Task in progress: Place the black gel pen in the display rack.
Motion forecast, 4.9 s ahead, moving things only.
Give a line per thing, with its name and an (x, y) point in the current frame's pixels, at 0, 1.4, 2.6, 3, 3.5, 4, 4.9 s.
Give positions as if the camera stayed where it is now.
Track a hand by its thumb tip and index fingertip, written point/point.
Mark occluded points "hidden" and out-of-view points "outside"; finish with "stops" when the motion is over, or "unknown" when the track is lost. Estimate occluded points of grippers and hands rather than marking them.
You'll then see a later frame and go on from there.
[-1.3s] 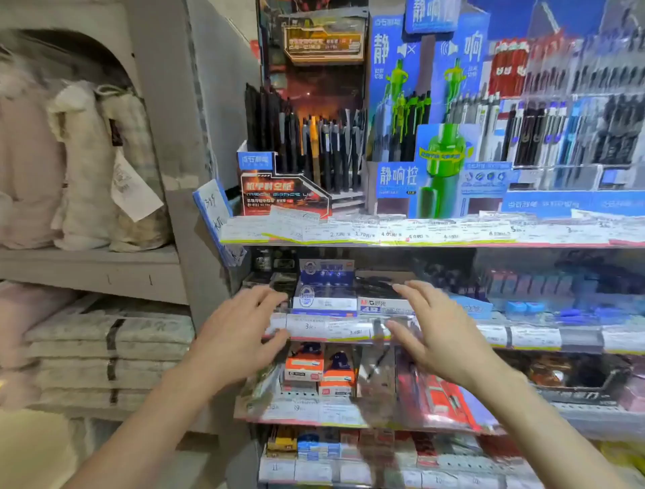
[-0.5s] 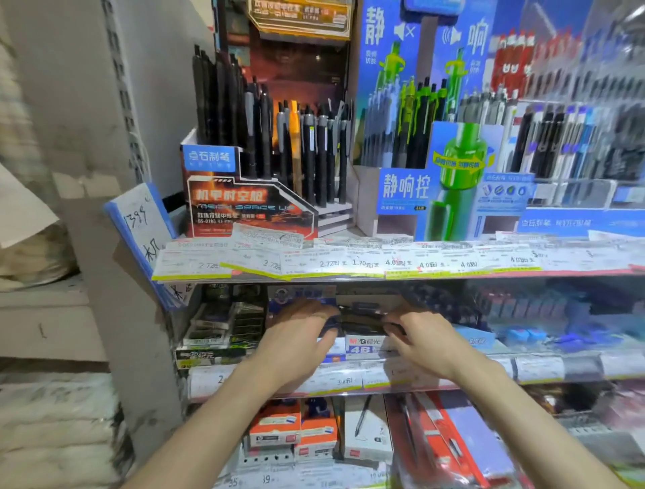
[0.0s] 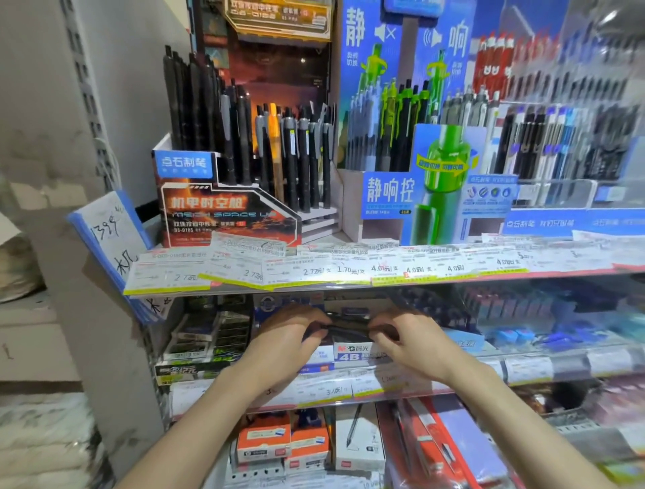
black gel pen: (349, 324) (280, 186) (324, 159) stops
left hand: (323, 327)/(330, 319) (259, 161)/(266, 156) (266, 219)/(273, 194) (266, 220)/(273, 194) (266, 222)/(272, 193) (241, 283)/(244, 257) (322, 345)/(321, 326)
right hand: (373, 333)/(368, 333) (291, 206)/(281, 185) (323, 147)/(329, 125) (323, 153)/(333, 128) (319, 151)/(331, 116) (330, 255)/(338, 235) (424, 348)/(423, 341)

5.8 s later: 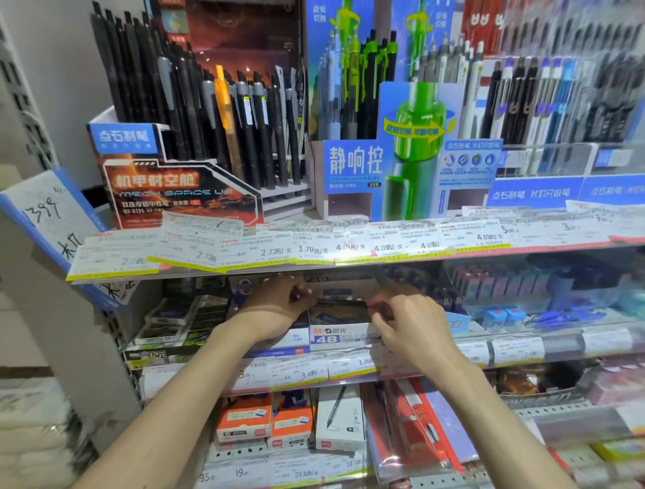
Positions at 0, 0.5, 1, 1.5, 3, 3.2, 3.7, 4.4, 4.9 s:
black gel pen: (342, 301) (312, 297) (260, 334) (208, 244) (241, 127) (241, 127) (239, 130) (221, 139) hidden
left hand: (314, 295)/(311, 297) (275, 287)/(275, 288) (219, 333)/(220, 337) (176, 218)/(176, 213) (210, 192)/(218, 159) (210, 192)/(218, 159) (213, 192)/(218, 157) (130, 356)/(137, 312) (177, 480)/(178, 431)
right hand: (375, 306)/(375, 306) (333, 302)/(326, 286) (296, 345)/(289, 329) (219, 260)/(221, 242) (238, 126)/(250, 118) (241, 124)/(251, 122) (242, 133)/(254, 129) (245, 327)/(270, 279) outside/(309, 438)

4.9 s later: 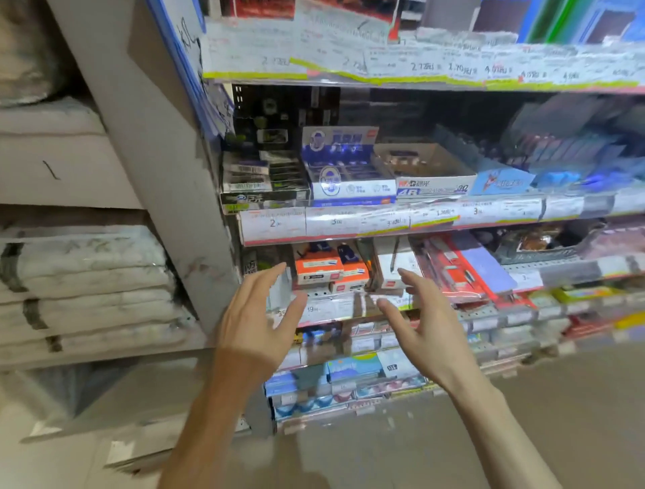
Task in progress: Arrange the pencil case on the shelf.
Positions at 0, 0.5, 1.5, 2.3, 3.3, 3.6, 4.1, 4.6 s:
small blue eraser: hidden hidden (405, 169) (368, 154) hidden hidden hidden hidden
small blue eraser: (403, 154) (403, 154) hidden hidden (403, 152) (403, 155) (390, 147) (365, 177)
left hand: (303, 297)/(289, 264) (338, 252)/(332, 232) (331, 196)/(326, 176) stops
right hand: (382, 303)/(399, 271) (443, 242)/(441, 231) (414, 167)/(407, 167) (374, 154)/(371, 154) (407, 148)/(398, 146) (409, 155)/(399, 152) (407, 143)/(399, 144) (369, 168)/(364, 173)

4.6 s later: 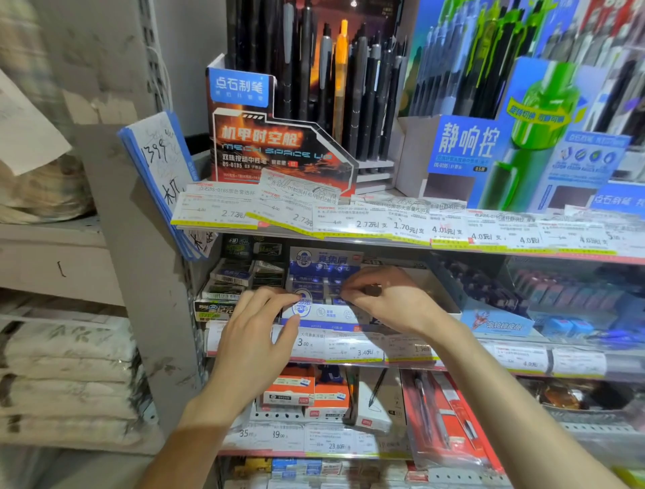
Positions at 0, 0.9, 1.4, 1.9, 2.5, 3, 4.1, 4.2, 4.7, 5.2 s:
small dark wrapped eraser: (230, 277) (230, 277) (227, 278) (271, 269) (346, 282) (339, 289) hidden hidden hidden hidden
left hand: (295, 316)/(299, 297) (235, 317)/(234, 296) (231, 314)/(233, 294) (240, 318)/(240, 301) (280, 308)/(272, 299) (271, 310)/(261, 299) (264, 312)/(264, 295) (266, 316)/(264, 298) (296, 438)/(293, 411) (205, 449)/(212, 446)
right hand: (344, 293)/(340, 296) (297, 271)/(293, 270) (237, 279)/(238, 276) (290, 267)/(282, 265) (352, 280)/(342, 282) (337, 288)/(333, 289) (351, 299)/(356, 278) (360, 312)/(366, 287) (378, 470)/(379, 445) (325, 459)/(315, 472)

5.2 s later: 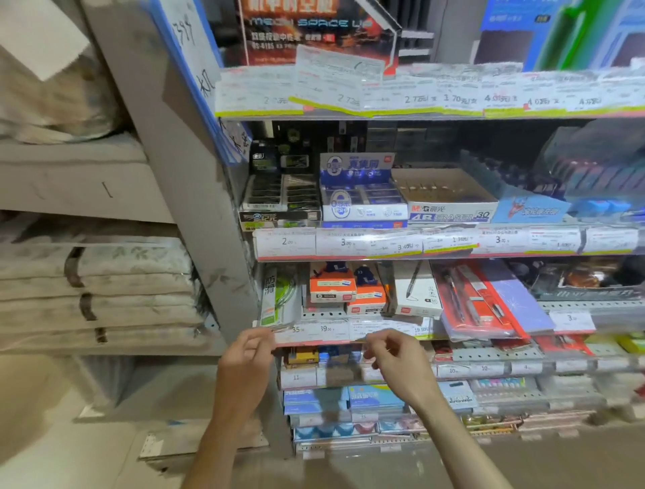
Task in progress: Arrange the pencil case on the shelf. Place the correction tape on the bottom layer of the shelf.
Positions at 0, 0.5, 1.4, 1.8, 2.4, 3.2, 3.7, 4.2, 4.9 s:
clear pack with green and white label: (280, 295) (269, 299) (306, 323) (372, 363) (592, 444) (494, 354) (472, 347) (476, 345) (475, 342)
left hand: (270, 336)/(276, 334) (259, 321)/(259, 319) (277, 299)/(276, 294) (332, 346)/(329, 345) (539, 426)/(526, 418) (490, 364)/(480, 350) (467, 347)/(466, 344) (479, 353)/(468, 342) (502, 373)/(500, 371)
right hand: (372, 338)/(365, 349) (291, 303)/(291, 327) (356, 336)/(349, 345) (424, 363)/(431, 381) (644, 448)/outside (509, 367)/(511, 361) (494, 352)/(490, 352) (504, 353)/(503, 350) (584, 394)/(574, 383)

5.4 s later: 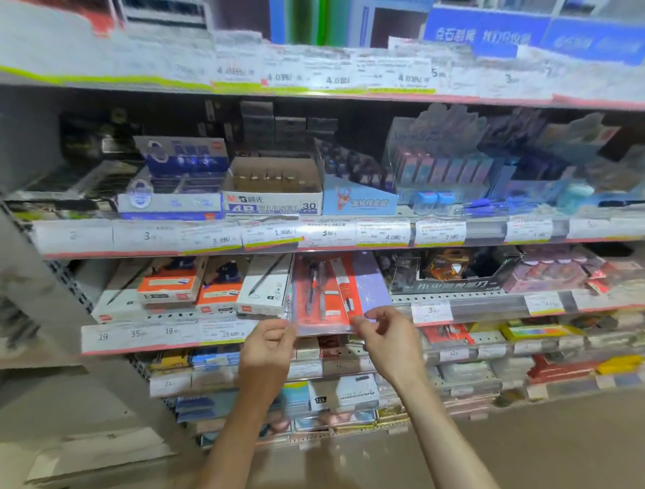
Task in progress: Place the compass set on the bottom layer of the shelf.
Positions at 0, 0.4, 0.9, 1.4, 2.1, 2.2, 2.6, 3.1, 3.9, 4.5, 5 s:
red and clear stationery pouch: (324, 293) (337, 311) (370, 326) (456, 350) (497, 388) (487, 382) (453, 346) (435, 339) (434, 336) (446, 335) (446, 335)
left hand: (298, 327)/(290, 328) (316, 338)/(312, 350) (349, 352)/(344, 343) (433, 371)/(427, 369) (484, 419)/(476, 409) (472, 415)/(462, 400) (434, 354)/(429, 344) (426, 350)/(415, 336) (420, 341)/(406, 338) (423, 359)/(411, 341) (469, 389)/(456, 372)
right hand: (355, 314)/(365, 317) (380, 343)/(379, 326) (398, 344)/(397, 339) (482, 379)/(480, 374) (519, 416)/(517, 414) (508, 401)/(504, 395) (468, 365)/(464, 338) (448, 348)/(442, 342) (442, 338)/(445, 337) (454, 346)/(456, 332) (501, 382)/(495, 371)

